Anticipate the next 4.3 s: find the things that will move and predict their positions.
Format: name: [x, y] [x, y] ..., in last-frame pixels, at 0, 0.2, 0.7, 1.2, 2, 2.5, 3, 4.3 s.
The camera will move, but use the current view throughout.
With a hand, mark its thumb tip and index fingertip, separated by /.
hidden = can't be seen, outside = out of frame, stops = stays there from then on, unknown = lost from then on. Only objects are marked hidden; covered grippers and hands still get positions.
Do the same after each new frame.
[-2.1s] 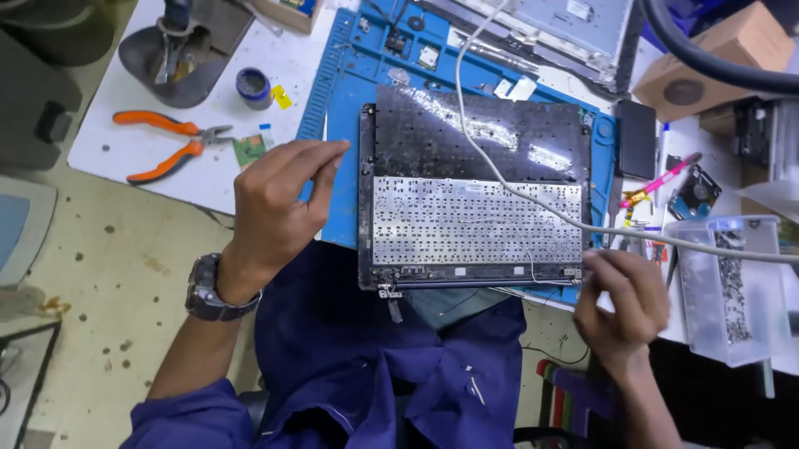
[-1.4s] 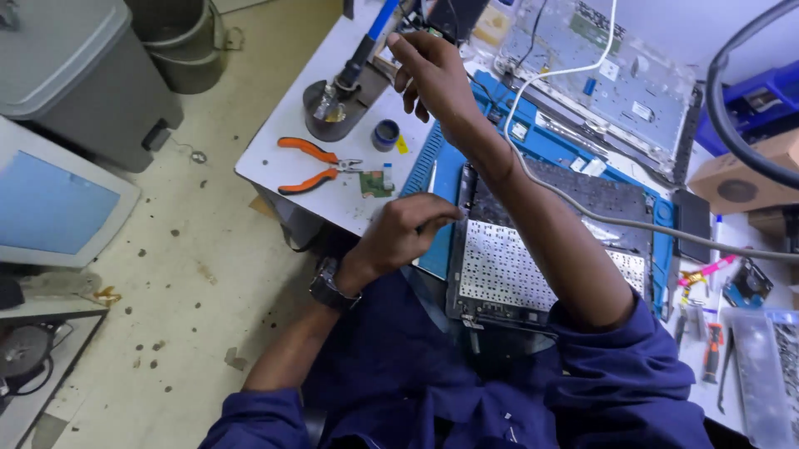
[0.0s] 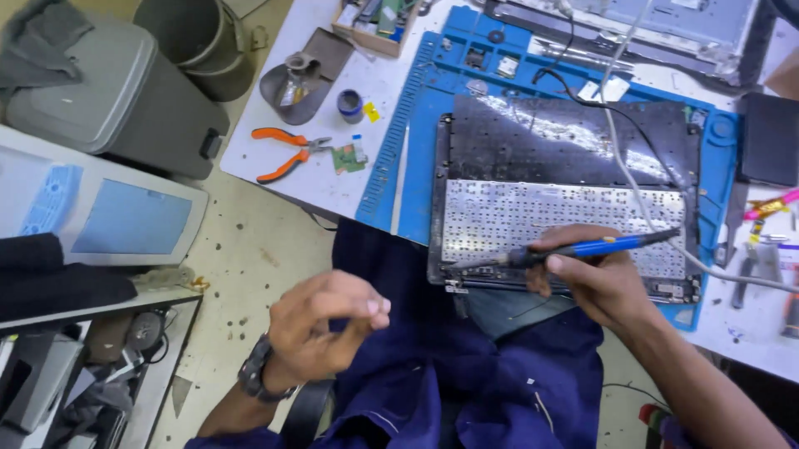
blue-handled soldering iron: [562, 252] [503, 237] [595, 239] [559, 263] [565, 291] [568, 293] [567, 287] [554, 266]
left hand: [386, 312]/[373, 311] [455, 374]/[453, 372] [446, 325]/[440, 323] [425, 291]/[428, 300] [417, 291]/[419, 290] [416, 289]/[418, 290] [416, 286]/[420, 289] [418, 293]/[424, 296]
right hand: [548, 265]/[533, 247] [494, 248]/[475, 230] [583, 251]/[582, 231] [540, 272]/[542, 255] [550, 300]/[550, 280] [551, 298]/[554, 282] [550, 286]/[559, 275] [537, 260]/[551, 257]

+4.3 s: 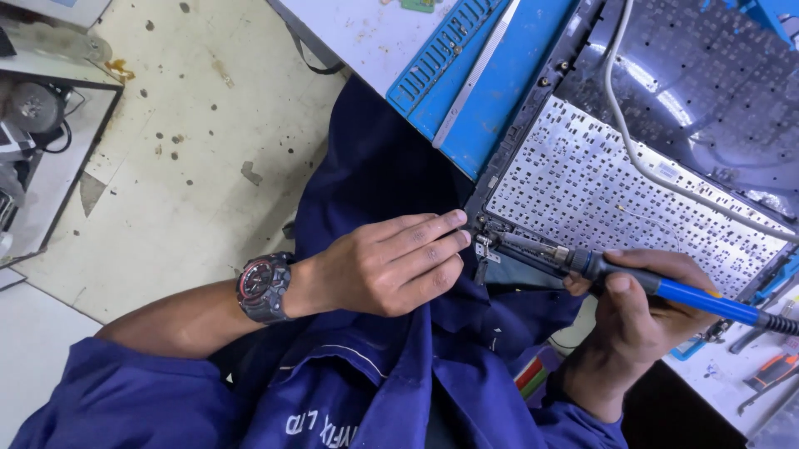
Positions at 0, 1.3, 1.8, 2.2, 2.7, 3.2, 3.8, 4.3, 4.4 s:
right hand: [616, 263]/[627, 260] [611, 268]/[620, 256] [610, 272]/[618, 257] [617, 277]/[649, 272] [600, 286]/[616, 273] [606, 274]/[625, 266] [608, 269]/[620, 260] [611, 270]/[624, 260] [614, 269]/[628, 259]

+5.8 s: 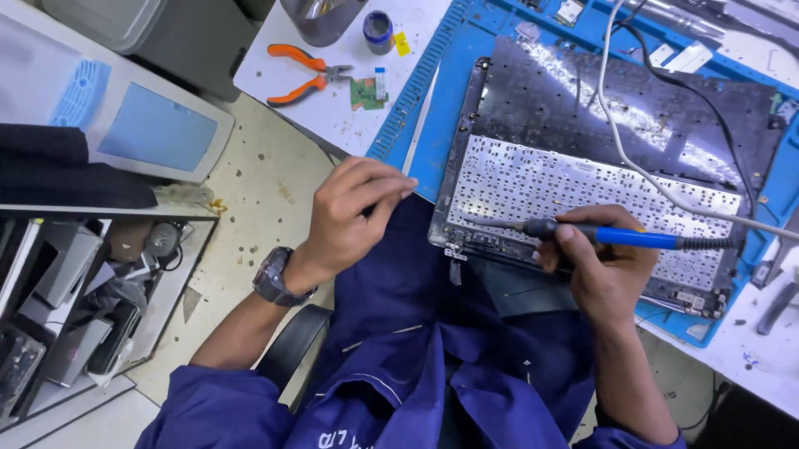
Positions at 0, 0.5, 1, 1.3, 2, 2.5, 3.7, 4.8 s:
blue-handled soldering iron: [587, 233] [587, 233] [581, 235] [579, 231] [592, 240] [592, 234] [607, 233] [625, 224]
black curved pry tool: outside outside outside outside outside outside outside [394, 320]
left hand: [404, 183]/[414, 185] [436, 149]/[448, 144] [431, 147]/[444, 153] [430, 140]/[441, 130] [421, 142]/[423, 119] [412, 150]/[413, 125] outside [376, 344]/[362, 327]
right hand: [559, 225]/[565, 220] [567, 224]/[563, 217] [565, 228]/[561, 221] [564, 223]/[559, 216] [567, 238]/[566, 228] [567, 231]/[568, 226] [620, 225]/[593, 217] [626, 214]/[603, 211]

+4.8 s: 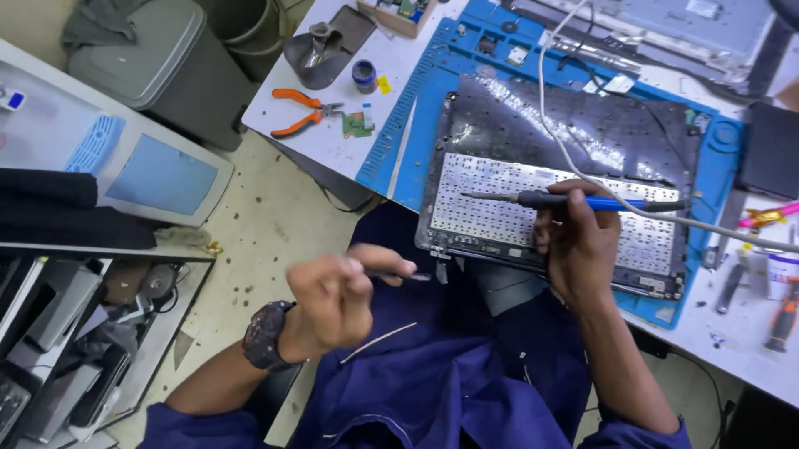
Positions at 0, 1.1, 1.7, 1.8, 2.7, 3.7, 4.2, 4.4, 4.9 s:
blue-handled soldering iron: [572, 201] [537, 226] [523, 232] [515, 230] [526, 232] stops
black curved pry tool: [377, 272] [404, 192] stops
left hand: [361, 284]/[349, 269] [414, 205]/[405, 153] [412, 208]/[400, 157] [411, 208]/[401, 159] [414, 208]/[403, 160] [413, 209]/[401, 163] stops
right hand: [570, 191]/[553, 193] [511, 234]/[519, 220] [500, 234]/[512, 227] [492, 234]/[504, 226] [503, 238]/[515, 227] [501, 236]/[512, 229] [496, 236]/[507, 225] [493, 235]/[504, 222] [500, 235]/[511, 224]

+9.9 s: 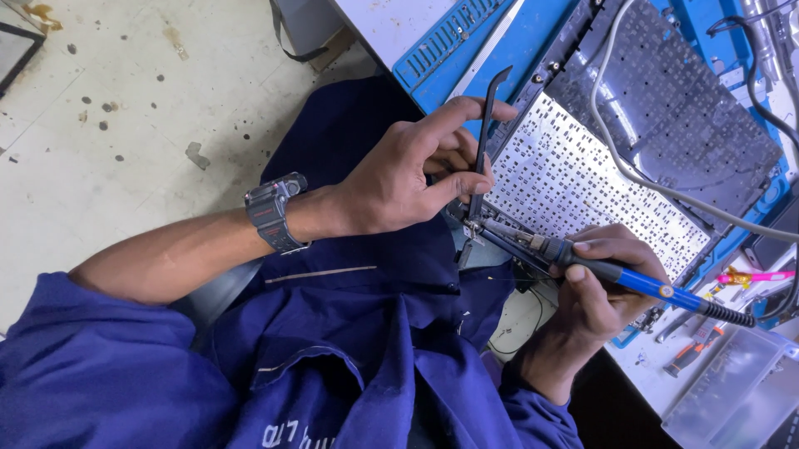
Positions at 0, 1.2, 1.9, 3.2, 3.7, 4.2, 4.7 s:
left hand: [493, 190]/[509, 117] [493, 187]/[511, 115] [497, 193]/[492, 148] [495, 195]/[484, 157] stops
right hand: [572, 265]/[583, 250] [576, 263]/[587, 252] [579, 266]/[590, 254] [577, 267]/[588, 257] [576, 269]/[586, 258] [587, 276]/[599, 263] [589, 268]/[600, 255]

